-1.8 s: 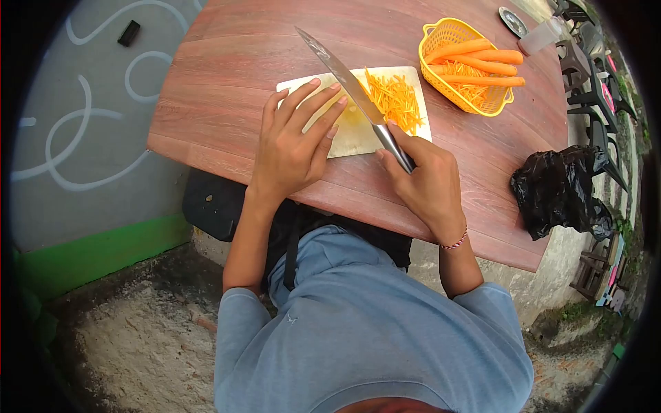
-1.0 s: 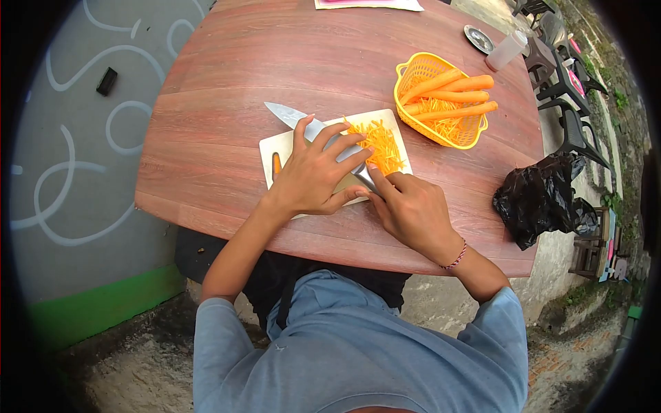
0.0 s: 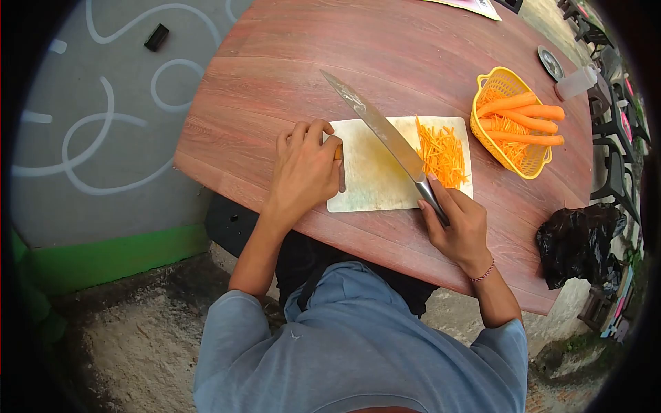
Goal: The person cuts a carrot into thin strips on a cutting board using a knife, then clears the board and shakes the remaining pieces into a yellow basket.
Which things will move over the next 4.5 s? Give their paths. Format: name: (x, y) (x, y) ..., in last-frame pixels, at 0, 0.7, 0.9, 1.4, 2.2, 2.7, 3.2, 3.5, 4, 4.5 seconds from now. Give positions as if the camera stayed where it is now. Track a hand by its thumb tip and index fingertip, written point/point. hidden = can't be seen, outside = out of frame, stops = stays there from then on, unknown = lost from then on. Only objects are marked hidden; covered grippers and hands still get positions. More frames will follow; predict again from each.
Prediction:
large steel kitchen knife: (393, 141) (391, 148) (389, 149) (391, 151) (401, 158) (402, 157) (406, 167) (401, 162) (400, 163) (404, 171)
small carrot slice: (339, 152) (338, 155) (337, 155) (339, 155) (383, 169) (384, 167) (384, 169) (391, 177) (390, 169) (391, 169)
left hand: (336, 162)/(335, 146) (335, 163)/(336, 146) (333, 164)/(335, 145) (333, 157)/(334, 149) (364, 183)/(374, 176) (377, 171)/(368, 162) (378, 184)/(373, 168) (383, 197)/(383, 183) (387, 181)/(385, 171) (384, 186)/(386, 173)
right hand: (423, 205)/(429, 178) (422, 207)/(427, 178) (420, 207)/(425, 180) (420, 209)/(425, 182) (421, 207)/(423, 187) (423, 206)/(424, 184) (421, 208)/(421, 187) (409, 203)/(410, 180) (413, 204)/(415, 182) (417, 210)/(417, 190)

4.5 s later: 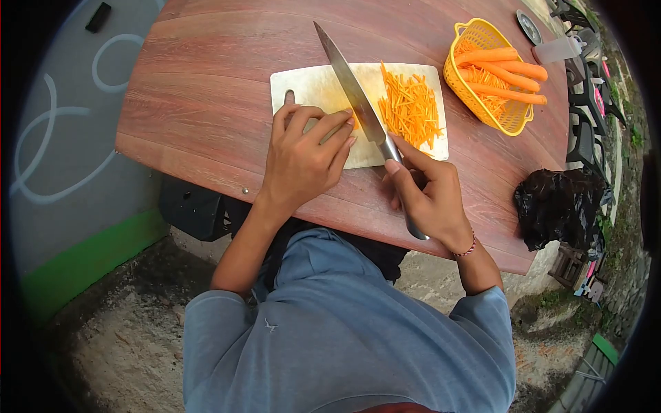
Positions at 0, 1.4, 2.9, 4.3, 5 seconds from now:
right hand: (387, 168)/(385, 145) (374, 150)/(379, 129) (366, 171)/(378, 141) (373, 167)/(382, 139) (369, 181)/(379, 148)

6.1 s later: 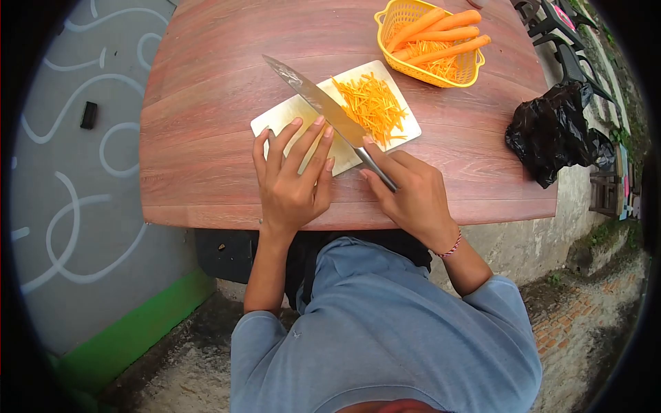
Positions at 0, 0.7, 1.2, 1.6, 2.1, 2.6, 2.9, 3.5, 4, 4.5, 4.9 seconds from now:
large steel kitchen knife: (339, 120) (333, 136) (445, 138) (436, 141) (422, 142) (404, 139) (386, 147) (356, 156) (359, 143) (477, 65) (475, 65)
large pile of carrot strips: (372, 106) (372, 106) (372, 106) (372, 106) (372, 106) (348, 122) (353, 124) (339, 122) (331, 98) (440, 28) (439, 49)
left hand: (328, 160)/(329, 132) (375, 171)/(360, 120) (320, 143)/(294, 107) (344, 130)/(312, 99) (348, 171)/(295, 118) (333, 126)/(293, 102) (344, 111)/(313, 93) (344, 105)/(323, 81) (345, 78)/(318, 53) (474, 5)/outside outside/(443, 9)
right hand: (368, 176)/(365, 142) (375, 190)/(366, 159) (459, 186)/(463, 159) (457, 181)/(455, 159) (447, 175)/(436, 156) (428, 169)/(415, 156) (407, 179)/(395, 168) (377, 188)/(363, 176) (386, 180)/(369, 163) (486, 96)/(467, 90) (481, 101)/(480, 88)

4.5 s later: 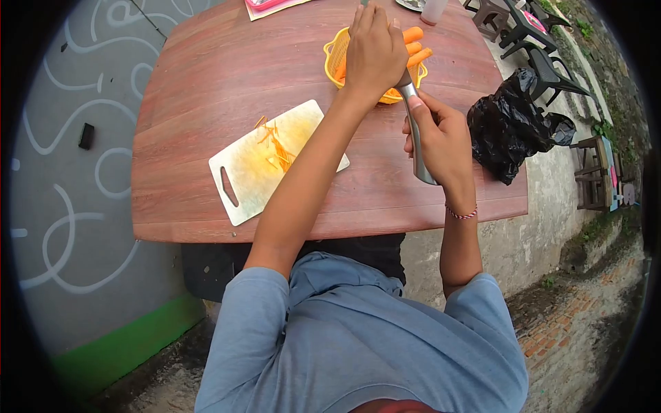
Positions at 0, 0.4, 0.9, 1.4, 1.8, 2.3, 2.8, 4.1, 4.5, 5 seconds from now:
large steel kitchen knife: (401, 74) (406, 76) (409, 76) (347, 145) (353, 155) (349, 157) (345, 156) (297, 180) (295, 154) (401, 80)
large pile of carrot strips: (380, 50) (385, 68) (375, 68) (366, 67) stops
small bunch of carrot strips: (277, 148) (277, 148) (277, 148) (277, 148) (277, 148) (277, 148) (278, 157) (274, 145) (273, 108) hidden
left hand: (396, 22)/(379, 11) (372, 17)/(379, 32) (403, 55)/(402, 49) (247, 108)/(244, 104) (270, 124)/(258, 127) (262, 128)/(259, 128) (274, 147)/(273, 132) (291, 138)/(294, 124) (289, 100)/(296, 89) (364, 18)/(399, 23)
right hand: (410, 100)/(398, 99) (413, 107)/(415, 96) (415, 108)/(419, 92) (377, 174)/(368, 157) (378, 187)/(370, 172) (372, 186)/(366, 172) (367, 187)/(359, 172) (302, 214)/(300, 202) (300, 194)/(298, 171) (398, 110)/(404, 99)

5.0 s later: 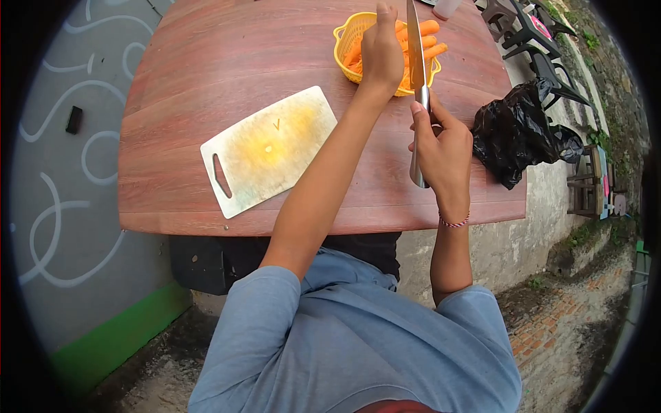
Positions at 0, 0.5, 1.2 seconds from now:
large steel kitchen knife: (418, 74) (441, 67) (439, 59)
left hand: (384, 4)/(419, 15) (422, 23)/(417, 21) (419, 34)/(416, 6)
right hand: (413, 105)/(418, 94) (431, 94)/(432, 83) (436, 87)/(433, 73)

